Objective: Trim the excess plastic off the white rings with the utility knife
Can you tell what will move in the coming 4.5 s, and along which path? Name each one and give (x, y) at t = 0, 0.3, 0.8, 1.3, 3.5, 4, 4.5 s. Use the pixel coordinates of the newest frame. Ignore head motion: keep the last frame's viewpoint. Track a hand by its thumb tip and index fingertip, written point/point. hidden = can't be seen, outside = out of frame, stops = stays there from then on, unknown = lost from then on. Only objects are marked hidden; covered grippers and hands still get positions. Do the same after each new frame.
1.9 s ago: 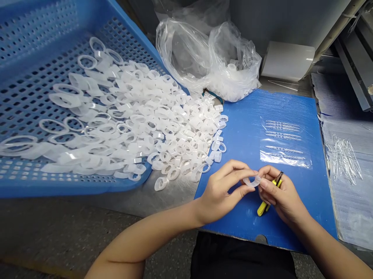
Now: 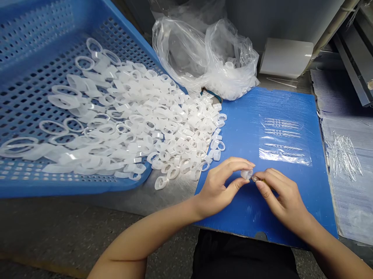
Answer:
yellow utility knife: (256, 180) (256, 179) (281, 177) (282, 181) (250, 186) (256, 195) (271, 189)
white plastic ring: (247, 173) (246, 173) (248, 172) (254, 179) hidden hidden (220, 162)
left hand: (248, 179)/(254, 172) (249, 177)/(252, 170) (252, 177)/(252, 167) (258, 182)/(264, 173) (262, 170)/(258, 171) (212, 145)/(213, 146) (244, 159)/(237, 166)
right hand: (258, 181)/(251, 185) (257, 181)/(250, 183) (261, 175)/(256, 172) (266, 172)/(270, 183) (239, 181)/(243, 178) (248, 187)/(247, 195) (258, 179)/(254, 179)

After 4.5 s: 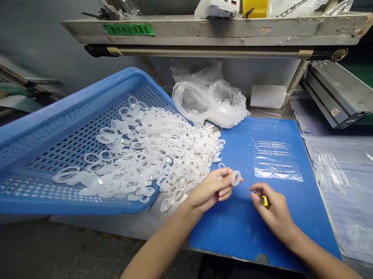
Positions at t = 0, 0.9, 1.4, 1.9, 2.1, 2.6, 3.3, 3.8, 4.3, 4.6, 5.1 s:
white plastic ring: (220, 179) (232, 200) (230, 200) (230, 199) (230, 197) (232, 195) (235, 204) (237, 208) (237, 209) (236, 206) (234, 198)
white plastic ring: (236, 178) (252, 192) (249, 191) (248, 191) (247, 190) (247, 193) (250, 197) (252, 198) (251, 198) (251, 196) (250, 194)
left hand: (238, 175)/(234, 182) (251, 197)/(255, 189) (247, 193)/(255, 186) (247, 193)/(255, 187) (248, 191)/(253, 188) (249, 190)/(249, 196) (258, 204)/(257, 195) (258, 203)/(257, 205) (254, 204)/(261, 199) (253, 200)/(259, 194) (252, 193)/(255, 192)
right hand: (252, 193)/(249, 194) (257, 186)/(258, 198) (255, 186)/(253, 195) (254, 190)/(253, 195) (254, 189)/(253, 195) (248, 199)/(251, 199) (250, 196)/(255, 211) (255, 191)/(258, 213) (252, 194)/(256, 214) (251, 196)/(255, 212) (257, 188)/(257, 189)

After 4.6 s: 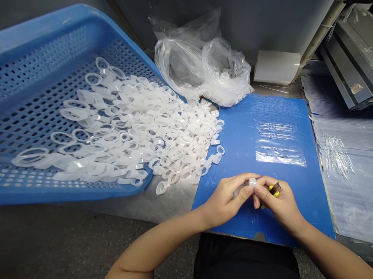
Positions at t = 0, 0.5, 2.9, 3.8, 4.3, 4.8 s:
white plastic ring: (236, 193) (233, 184) hidden (231, 183) (229, 184) (236, 192)
white plastic ring: hidden hidden hidden (257, 180) (255, 181) (260, 190)
left hand: (255, 188)/(261, 181) (254, 181)/(256, 178) (206, 121)/(208, 124) (255, 181)/(256, 179) (254, 181)/(255, 178) (256, 188)/(260, 189)
right hand: (253, 184)/(256, 200) (260, 175)/(259, 176) (254, 182)/(249, 182) (254, 187)/(257, 187) (256, 188)/(255, 186) (260, 179)/(262, 199)

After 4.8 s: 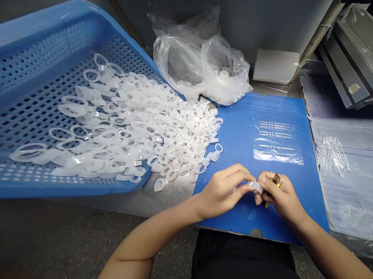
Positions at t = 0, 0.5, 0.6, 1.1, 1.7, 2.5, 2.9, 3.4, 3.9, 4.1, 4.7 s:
yellow utility knife: (273, 188) (274, 188) (274, 188) (273, 190) (273, 185) (271, 189) (270, 191) (275, 190) (280, 202) (283, 209) (275, 200)
white plastic ring: (233, 189) (232, 188) (232, 188) (231, 190) hidden hidden hidden hidden (224, 184) (224, 204) (228, 181)
white plastic ring: hidden hidden hidden hidden hidden hidden hidden (251, 178) (253, 189) (260, 208) (249, 188)
left hand: (252, 185)/(256, 186) (253, 186)/(255, 185) (253, 187)/(256, 186) (250, 186)/(253, 185) (254, 190)/(257, 191) (194, 123)/(195, 124) (190, 129)/(195, 125) (247, 181)/(252, 176) (256, 191)/(254, 188) (262, 218)/(260, 211) (250, 177)/(249, 178)
right hand: (256, 176)/(258, 196) (260, 174)/(259, 194) (259, 175)/(260, 196) (258, 178)/(256, 197) (258, 170)/(261, 189) (256, 177)/(254, 184) (259, 187)/(261, 195) (254, 181)/(251, 180) (260, 194)/(254, 190) (270, 213)/(257, 203) (255, 191)/(248, 191)

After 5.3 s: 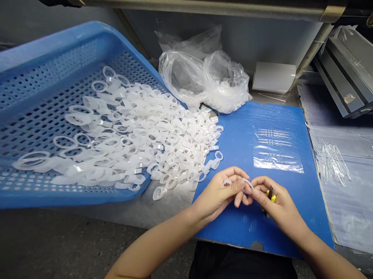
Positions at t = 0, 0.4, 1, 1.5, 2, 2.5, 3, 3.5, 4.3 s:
yellow utility knife: (270, 198) (268, 202) (268, 203) (267, 204) (266, 204) (266, 204) (265, 204) (276, 204) (273, 200)
white plastic ring: (227, 182) (228, 184) (228, 186) (227, 185) (227, 187) (227, 187) (227, 190) (228, 193) (231, 198)
white plastic ring: (248, 184) (249, 187) (251, 189) (250, 191) stops
left hand: (250, 181)/(247, 181) (253, 184)/(246, 184) (252, 186)/(250, 185) (249, 187)/(250, 187) (249, 184)/(253, 186) (248, 183)/(256, 184) (247, 185)/(255, 183) (249, 193)/(261, 180) (253, 198)/(258, 183)
right hand: (249, 189)/(247, 191) (255, 184)/(253, 199) (258, 186)/(255, 197) (256, 189)/(255, 198) (254, 193)/(253, 198) (252, 193)/(252, 196) (254, 193)/(253, 199) (251, 199)/(257, 205) (261, 184)/(259, 190)

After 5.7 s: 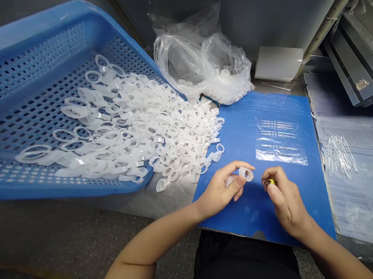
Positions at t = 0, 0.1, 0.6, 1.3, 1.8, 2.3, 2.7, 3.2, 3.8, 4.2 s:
yellow utility knife: (270, 183) (259, 182) (259, 184) (277, 183) (281, 185) (269, 184) (270, 180) (267, 193) (268, 195) (275, 191)
white plastic ring: (230, 181) (230, 184) (231, 187) (230, 185) (234, 189) (233, 187) (233, 186) (232, 183) (231, 184) hidden
white plastic ring: (246, 174) (246, 175) (246, 179) (245, 179) (250, 184) (247, 186) (246, 181) (248, 174) (246, 175) (252, 183)
left hand: (247, 176)/(254, 171) (248, 178)/(255, 172) (249, 185)/(257, 173) (247, 177)/(255, 179) (257, 189)/(257, 179) (254, 184)/(244, 189) (243, 185)/(252, 180) (257, 178)/(249, 178) (253, 177)/(250, 179) (256, 189)/(256, 180)
right hand: (264, 184)/(261, 185) (260, 183)/(258, 192) (255, 184)/(254, 194) (258, 182)/(256, 185) (265, 176)/(259, 177) (252, 181)/(252, 190) (249, 177)/(249, 183) (249, 187)/(243, 185) (254, 185)/(254, 193) (255, 182)/(257, 186)

